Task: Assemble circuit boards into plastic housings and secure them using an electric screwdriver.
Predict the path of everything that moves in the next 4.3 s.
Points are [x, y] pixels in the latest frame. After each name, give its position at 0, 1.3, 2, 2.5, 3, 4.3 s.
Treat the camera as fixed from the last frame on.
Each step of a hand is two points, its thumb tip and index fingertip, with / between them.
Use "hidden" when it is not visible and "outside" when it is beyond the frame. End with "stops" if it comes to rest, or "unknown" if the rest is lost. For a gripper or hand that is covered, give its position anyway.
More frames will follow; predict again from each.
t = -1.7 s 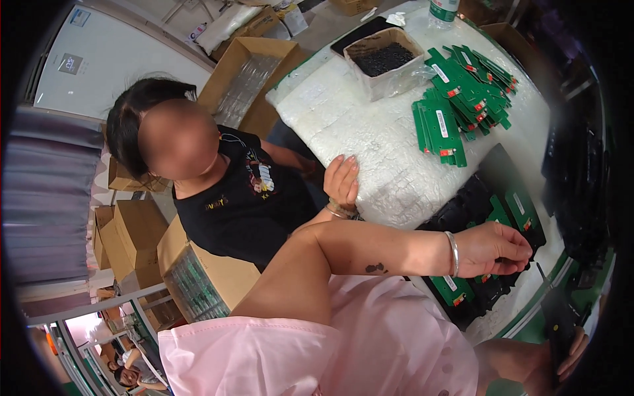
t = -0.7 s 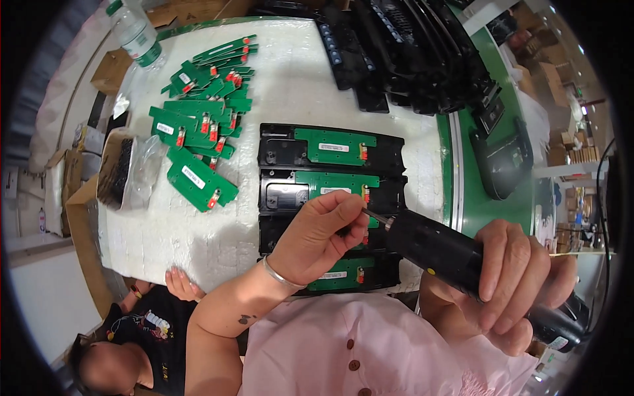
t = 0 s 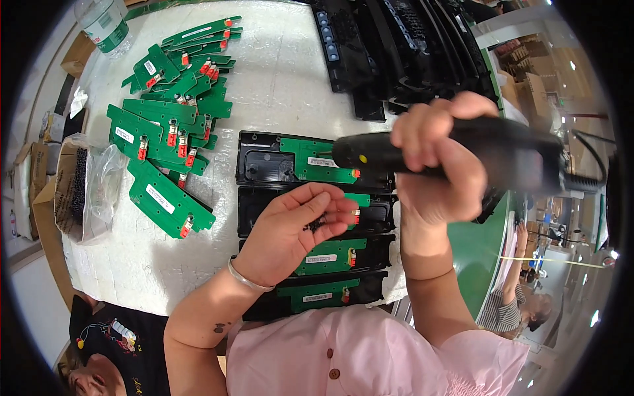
black electric screwdriver: [451, 153] [474, 277] [440, 143] [420, 114] [480, 197] [407, 83]
handful of small black screws: [316, 224] [307, 223] [331, 234] hidden hidden hidden
left hand: [323, 194]/[346, 190] [307, 186]/[322, 194] [333, 204]/[359, 205] [337, 204]/[350, 208] [308, 194]/[319, 188] [329, 203]/[340, 196]
right hand: [445, 140]/[467, 95] [489, 329]/[542, 285] [409, 132]/[426, 96] [377, 110]/[388, 86] [503, 208]/[521, 167] [360, 86]/[363, 69]

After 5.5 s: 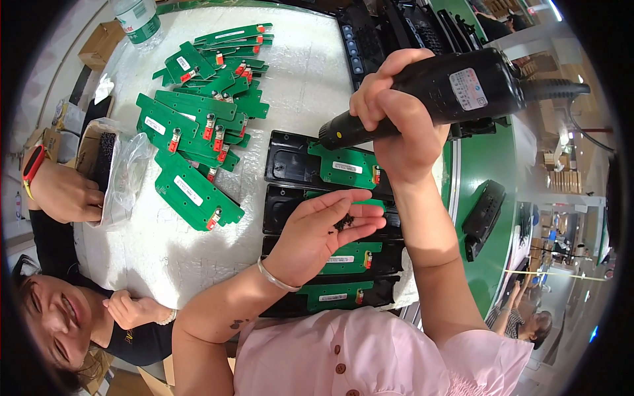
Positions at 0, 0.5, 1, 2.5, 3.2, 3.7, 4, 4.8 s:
black electric screwdriver: [424, 97] [401, 92] [487, 184] [501, 235] [493, 249] [446, 168] [434, 163] [494, 234]
handful of small black screws: [343, 223] hidden hidden [331, 221] [334, 224] [345, 234] [343, 241] [333, 224]
left hand: [343, 192]/[369, 195] [351, 198]/[365, 195] [328, 188]/[337, 179] [333, 188]/[346, 187] [338, 193]/[351, 204] [353, 213]/[373, 204] [360, 211]/[375, 211] [335, 193]/[348, 194]
right hand: [391, 96]/[386, 68] [345, 99]/[353, 81] [500, 203]/[532, 138] [537, 264]/[549, 231] [498, 288]/[532, 244] [424, 165]/[432, 125] [402, 162]/[410, 126] [522, 264]/[543, 226]

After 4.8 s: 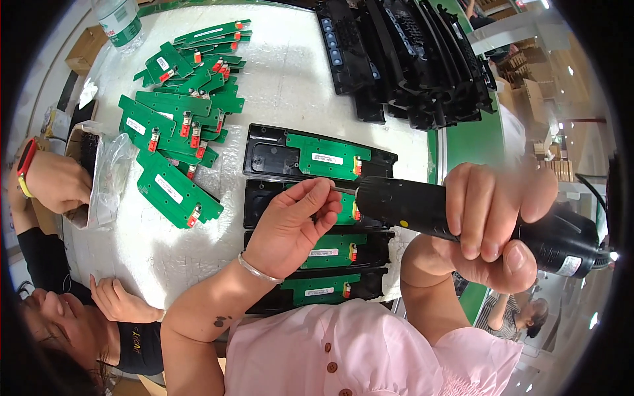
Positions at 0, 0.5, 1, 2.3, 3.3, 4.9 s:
black electric screwdriver: [480, 220] [448, 163] [435, 150] [451, 132] [489, 234] [446, 131]
handful of small black screws: [314, 217] [332, 228] hidden [334, 232] hidden hidden
left hand: [316, 184]/[329, 185] [334, 198]/[360, 199] [345, 209]/[354, 208] [339, 205]/[360, 206] [319, 193]/[333, 192] [322, 196]/[333, 188]
right hand: [513, 252]/[534, 210] [426, 154]/[442, 122] [393, 148]/[408, 127] [428, 120]/[437, 101] [507, 272]/[537, 231] [450, 131]/[451, 109]

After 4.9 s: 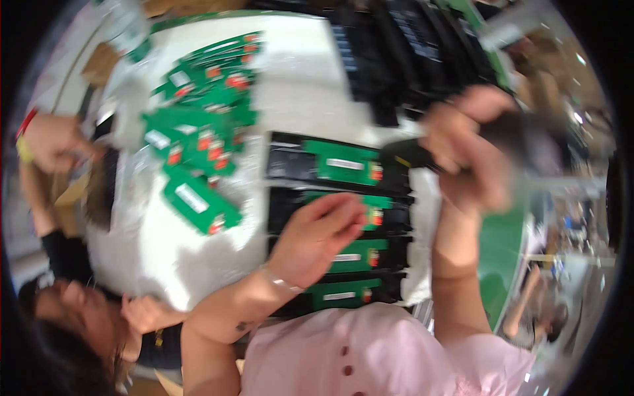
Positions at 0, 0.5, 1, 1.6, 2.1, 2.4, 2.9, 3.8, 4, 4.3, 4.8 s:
black electric screwdriver: [471, 144] [481, 200] [482, 261] [496, 184] [486, 165] [480, 160] [516, 244] [495, 143] [492, 147] [489, 139] [479, 130]
left hand: [352, 204]/[363, 197] [377, 191]/[386, 193] [381, 200]/[385, 209] [360, 212]/[379, 213] [362, 213]/[371, 209] [359, 214]/[369, 210] [355, 209]/[368, 209] [359, 209]/[378, 213] [360, 216]/[372, 221] [365, 222]/[375, 216] [365, 220]/[374, 214]

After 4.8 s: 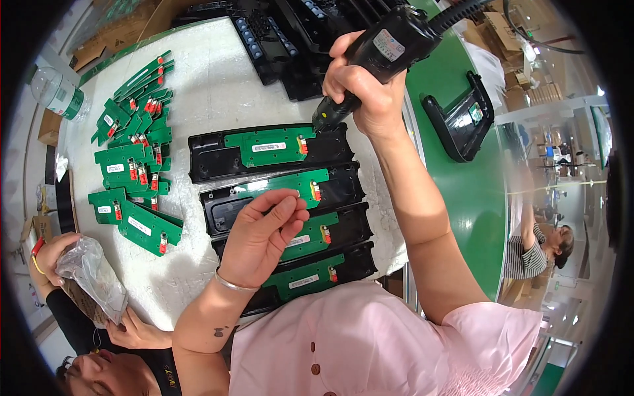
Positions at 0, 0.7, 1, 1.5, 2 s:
black electric screwdriver: [371, 63] [491, 267] [467, 275] [398, 147] [383, 141]
left hand: [284, 203]/[293, 193] [305, 217]/[319, 215] [301, 232]/[323, 229] [296, 247]/[319, 245] [294, 244]/[302, 236]
right hand: [341, 71]/[341, 58] [500, 319]/[537, 276] [486, 327]/[518, 283] [360, 155]/[359, 121] [329, 159]/[338, 138]

